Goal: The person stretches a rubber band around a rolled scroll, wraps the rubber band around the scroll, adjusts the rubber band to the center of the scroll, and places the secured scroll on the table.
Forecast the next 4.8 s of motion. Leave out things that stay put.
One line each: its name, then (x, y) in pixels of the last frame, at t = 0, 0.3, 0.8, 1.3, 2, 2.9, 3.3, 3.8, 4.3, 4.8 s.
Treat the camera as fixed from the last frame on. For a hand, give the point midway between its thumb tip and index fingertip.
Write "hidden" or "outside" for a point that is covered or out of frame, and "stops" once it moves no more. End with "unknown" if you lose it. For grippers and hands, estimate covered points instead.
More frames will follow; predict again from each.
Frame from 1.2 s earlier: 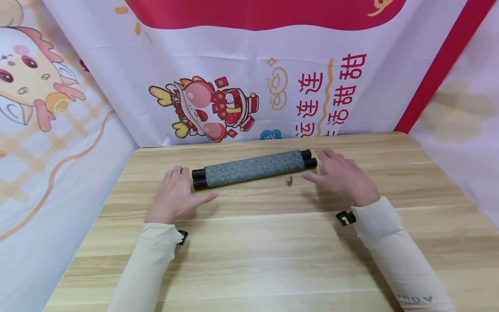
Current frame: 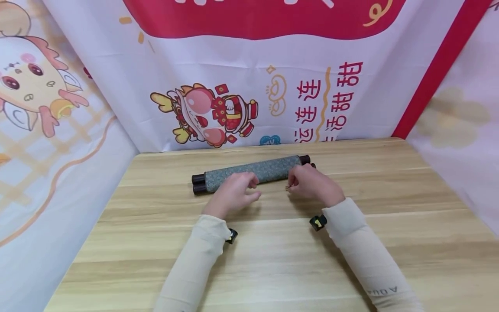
thin tan rubber band: (288, 188) (285, 188) (280, 187) (276, 187) (267, 189) (266, 191) (267, 193) (267, 183) (259, 187) (265, 191)
left hand: (257, 188) (258, 189) (259, 190) (260, 190) (265, 192) (262, 192) (263, 195) (251, 189) (247, 186) (259, 192)
right hand: (285, 188) (283, 190) (283, 187) (274, 188) (266, 192) (265, 193) (265, 193) (281, 189) (276, 185) (263, 193)

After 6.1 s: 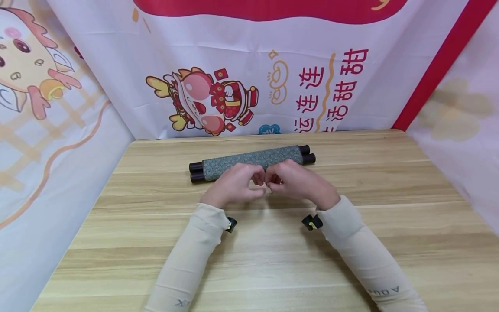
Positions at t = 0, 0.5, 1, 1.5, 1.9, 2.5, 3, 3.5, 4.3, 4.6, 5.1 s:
thin tan rubber band: (266, 185) (265, 183) (259, 172) (262, 174) (267, 177) (301, 175) (308, 174) (309, 172) stops
left hand: (262, 187) (256, 184) (233, 173) (243, 175) (248, 179) (246, 178) (250, 172) (261, 160) (290, 156) (290, 162) (286, 160)
right hand: (264, 186) (266, 185) (278, 178) (271, 174) (269, 173) (301, 165) (306, 163) stops

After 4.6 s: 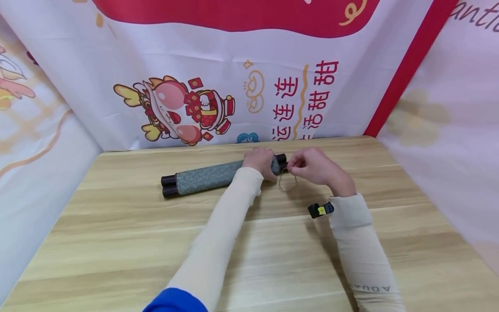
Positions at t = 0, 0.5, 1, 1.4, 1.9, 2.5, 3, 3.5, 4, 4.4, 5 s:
green rolled scroll with dark ends: (227, 175) (222, 174) (214, 182) (202, 191) (195, 208) (197, 214) (199, 216) (192, 214) (186, 215) (186, 215) (194, 218)
thin tan rubber band: (288, 180) (288, 178) (286, 177) (284, 180) (280, 183) (276, 185) (273, 188) (272, 190) (268, 191) (264, 192) (263, 186)
left hand: (268, 170) (265, 167) (258, 173) (249, 178) (244, 188) (247, 196) (250, 199) (243, 193) (239, 189) (239, 189) (246, 195)
right hand: (286, 171) (286, 171) (284, 170) (281, 171) (276, 175) (272, 178) (268, 181) (267, 186) (266, 189) (263, 192) (261, 186)

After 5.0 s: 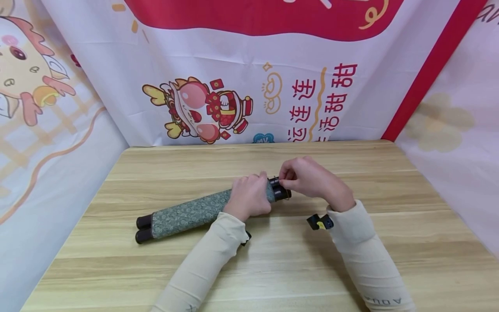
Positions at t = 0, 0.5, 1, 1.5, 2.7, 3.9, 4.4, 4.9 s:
green rolled scroll with dark ends: (213, 209) (220, 211) (222, 212) (218, 211) (227, 211) (208, 205) (207, 206) (209, 213)
thin tan rubber band: (278, 183) (280, 183) (282, 185) (280, 187) hidden hidden hidden (263, 180)
left hand: (261, 192) (267, 199) (269, 199) (265, 194) (275, 192) (259, 176) (254, 180) (264, 197)
right hand: (276, 184) (280, 182) (280, 184) (278, 188) (276, 183) (264, 195) (258, 190) (259, 179)

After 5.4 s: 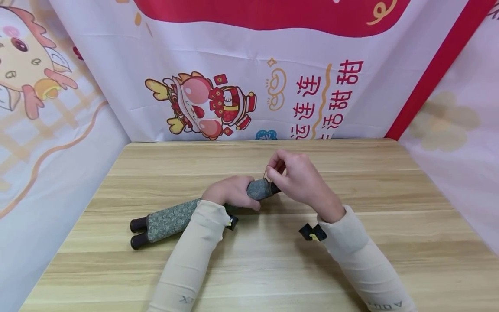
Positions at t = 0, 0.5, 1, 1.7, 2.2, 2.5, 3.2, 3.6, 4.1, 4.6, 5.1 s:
green rolled scroll with dark ends: (210, 210) (209, 205) (209, 201) (217, 203) (211, 199) (206, 195) (197, 191) (187, 190) (180, 191) (186, 198) (185, 197)
thin tan rubber band: (267, 178) (267, 174) (267, 179) (266, 177) (263, 175) (260, 175) (253, 171) (245, 168) (245, 164) (247, 173) (245, 178)
left hand: (255, 200) (253, 187) (253, 181) (263, 186) (256, 173) (249, 165) (236, 157) (225, 151) (223, 154) (228, 157) (232, 158)
right hand: (264, 170) (265, 176) (265, 183) (266, 178) (262, 179) (260, 180) (251, 189) (249, 199) (251, 190) (246, 205) (244, 205)

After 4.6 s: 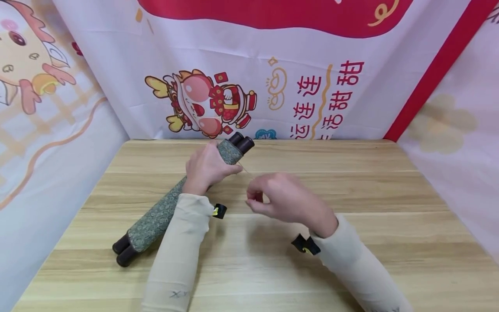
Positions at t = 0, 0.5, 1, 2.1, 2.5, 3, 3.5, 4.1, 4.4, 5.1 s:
green rolled scroll with dark ends: (186, 197) (185, 196) (184, 196) (212, 186) (214, 185) (221, 185) (221, 185) (223, 185) (224, 185) (228, 181)
thin tan rubber band: (247, 172) (245, 177) (259, 158) (265, 173) (268, 166) (278, 168) (279, 167) (281, 167) stops
left hand: (228, 156) (233, 157) (225, 148) (252, 154) (256, 159) (273, 169) stops
right hand: (246, 204) (244, 204) (260, 183) (271, 189) (275, 151) (270, 157) (271, 153) (275, 155) (278, 158) (281, 155)

